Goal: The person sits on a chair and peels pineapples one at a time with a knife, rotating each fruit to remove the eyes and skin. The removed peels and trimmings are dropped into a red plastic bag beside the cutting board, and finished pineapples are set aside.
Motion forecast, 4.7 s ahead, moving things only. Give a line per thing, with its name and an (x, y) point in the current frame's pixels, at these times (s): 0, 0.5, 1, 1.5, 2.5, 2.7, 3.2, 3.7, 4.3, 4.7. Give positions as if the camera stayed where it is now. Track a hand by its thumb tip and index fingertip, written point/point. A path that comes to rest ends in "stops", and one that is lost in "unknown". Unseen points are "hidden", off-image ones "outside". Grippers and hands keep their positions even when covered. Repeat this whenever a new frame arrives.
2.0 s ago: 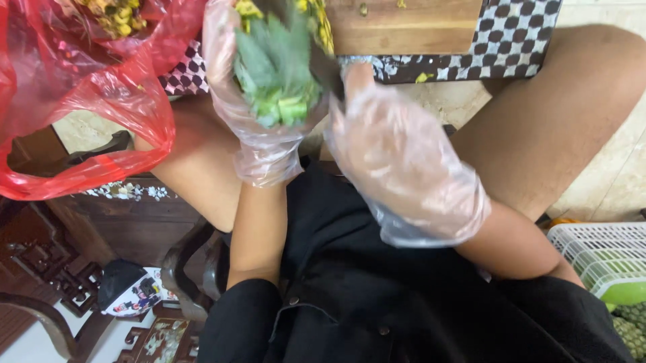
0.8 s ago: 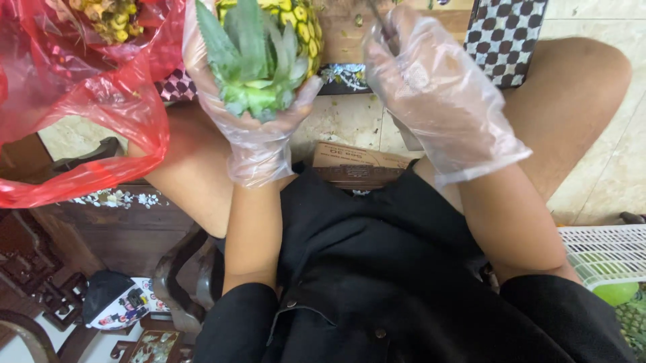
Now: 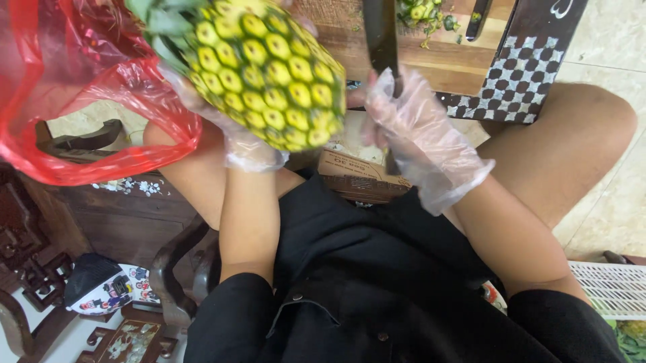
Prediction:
peeled pineapple: (260, 73) (312, 53) (281, 58) (252, 70) (281, 64) (309, 67) (261, 44) (262, 34) (287, 42) (277, 39)
knife: (382, 45) (401, 35) (421, 30) (379, 36) (390, 39) (412, 34) (350, 50) (337, 60) (354, 58) (346, 53)
left hand: (265, 56)/(229, 18) (301, 81)/(270, 24) (276, 75)/(292, 34) (248, 68)/(289, 33) (267, 94)/(235, 27) (294, 90)/(265, 31) (311, 70)/(186, 53) (305, 72)/(190, 6) (325, 79)/(245, 3) (321, 72)/outside
right hand: (365, 87)/(368, 92) (352, 101)/(376, 76) (386, 70)/(392, 34) (367, 87)/(373, 88) (372, 87)/(373, 87) (377, 81)/(380, 57) (345, 103)/(345, 100) (338, 116)/(343, 107) (354, 105)/(362, 86) (381, 109)/(373, 84)

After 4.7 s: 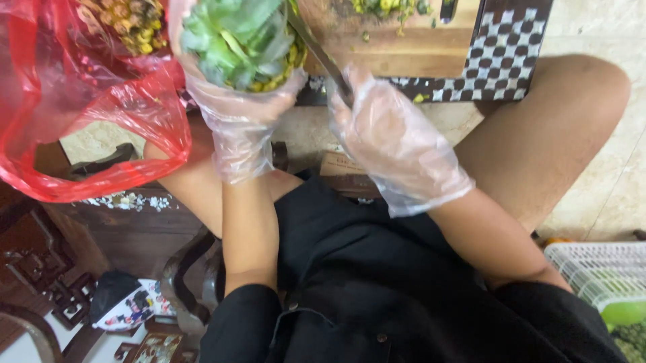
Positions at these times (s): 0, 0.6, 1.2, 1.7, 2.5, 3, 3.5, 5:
peeled pineapple: (247, 42) (240, 45) (236, 48) (238, 51) (244, 49) (222, 69) (240, 46) (211, 47)
knife: (316, 48) (346, 65) (294, 40) (295, 40) (369, 36) (363, 26) (321, 60) (332, 38)
left hand: (297, 70)/(189, 7) (278, 84)/(175, 60) (272, 93)/(211, 54) (277, 91)/(203, 55) (276, 84)/(185, 49) (168, 98)/(193, 24) (254, 80)/(182, 65) (221, 87)/(163, 67)
right hand: (359, 102)/(346, 77) (339, 89)/(346, 89) (326, 106)/(333, 72) (344, 99)/(335, 71) (367, 72)/(377, 75) (359, 73)/(371, 74) (325, 109)/(334, 103) (333, 89)/(337, 86)

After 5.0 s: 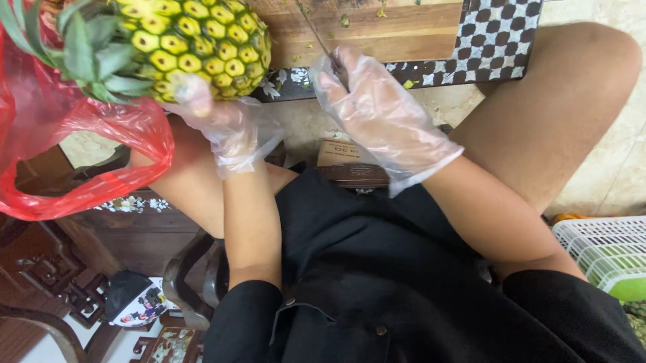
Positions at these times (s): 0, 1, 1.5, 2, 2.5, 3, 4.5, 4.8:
peeled pineapple: (192, 45) (193, 68) (221, 59) (183, 54) (170, 68) (254, 21) hidden hidden
knife: (313, 28) (234, 69) (276, 56) (295, 28) (304, 25) outside outside outside
left hand: (205, 87)/(145, 69) (160, 109)/(157, 41) (186, 92)/(177, 47) (197, 68)/(178, 42) (108, 110)/(163, 5) (233, 67)/outside outside outside
right hand: (318, 84)/(323, 79) (306, 138)/(313, 109) (309, 118)/(316, 101) (314, 106)/(321, 96) (318, 104)/(321, 97) (359, 31)/(364, 33) outside outside

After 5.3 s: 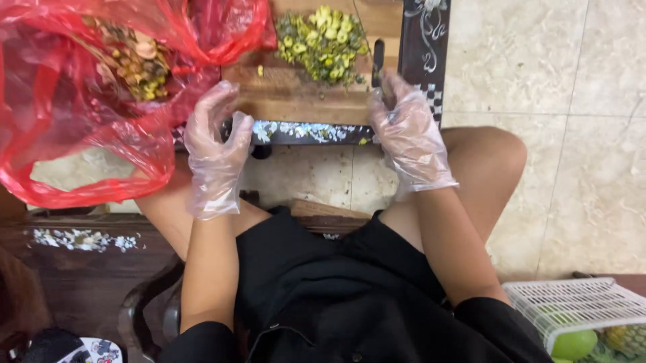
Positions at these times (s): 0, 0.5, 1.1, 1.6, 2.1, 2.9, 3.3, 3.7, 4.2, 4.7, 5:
knife: (382, 66) (394, 51) (357, 60) (343, 56) (372, 43) (422, 57) (423, 74) (429, 77) (460, 128) (370, 153) (290, 146)
wooden cutting board: (311, 63) (311, 63) (311, 63) (311, 63) (311, 63) (311, 63) (320, 94) (326, 98) (344, 137) (289, 144) (222, 153)
red plastic bag: (111, 81) (111, 81) (111, 81) (110, 132) (114, 138) (123, 124) stops
pile of pineapple trimmings: (321, 43) (321, 43) (321, 43) (321, 43) (321, 43) (321, 43) (321, 43) (335, 80) (349, 130) (291, 141) (222, 139)
left hand: (248, 118)/(229, 89) (265, 120)/(251, 97) (264, 94)/(230, 62) (210, 77)/(198, 63) (230, 92)/(228, 61) (231, 93)/(227, 84) (238, 87)/(228, 85) (222, 76)/(234, 82) (222, 116)/(231, 105) (100, 184)/(110, 179) (56, 213)/(14, 221)
right hand: (371, 107)/(377, 81) (400, 72)/(403, 46) (392, 85)/(387, 69) (374, 71)/(368, 61) (367, 46)/(371, 40) (409, 74)/(419, 67) (400, 92)/(412, 96) (410, 93)/(413, 90) (425, 171)/(420, 167) (371, 194)/(367, 189) (293, 186)/(291, 171)

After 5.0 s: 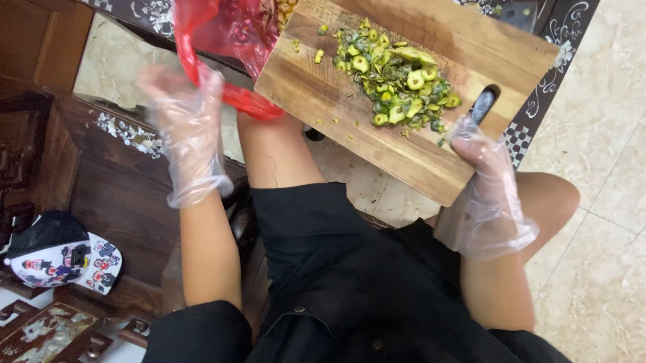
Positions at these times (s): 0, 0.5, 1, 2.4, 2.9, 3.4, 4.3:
knife: (485, 103) (557, 36) (557, 101) hidden hidden (605, 100) (586, 93)
wooden cutting board: (404, 86) (427, 74) (424, 98) hidden hidden (494, 92) outside
red plastic bag: (232, 45) (240, 55) (238, 50) (285, 40) (264, 61) (251, 36) (329, 36)
pile of pineapple trimmings: (396, 76) (432, 46) (440, 90) hidden hidden hidden hidden
left hand: (215, 73)/(171, 62) (215, 69)/(218, 60) (214, 68)/(221, 58) (211, 85)/(216, 44) (221, 79)/(203, 36) (235, 69)/(168, 39) (439, 145)/(447, 113)
right hand: (463, 143)/(459, 130) (537, 113)/(531, 105) (573, 152)/(556, 161) unknown

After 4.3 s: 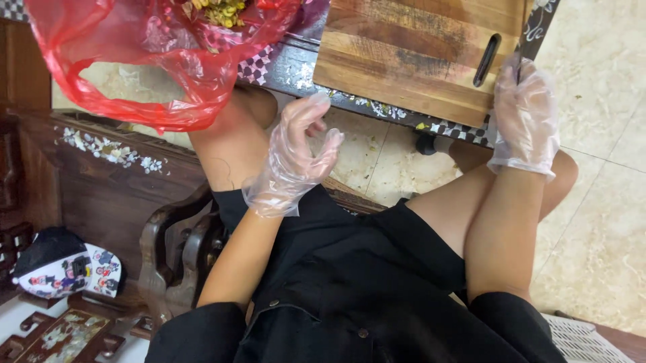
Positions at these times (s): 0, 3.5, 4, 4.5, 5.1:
knife: (522, 40) (274, 131) stops
unpeeled pineapple: hidden outside outside outside (603, 279)
left hand: (335, 134)/(321, 104) outside outside outside outside/(517, 261)
right hand: (507, 63)/(509, 72) outside outside outside outside/(620, 283)

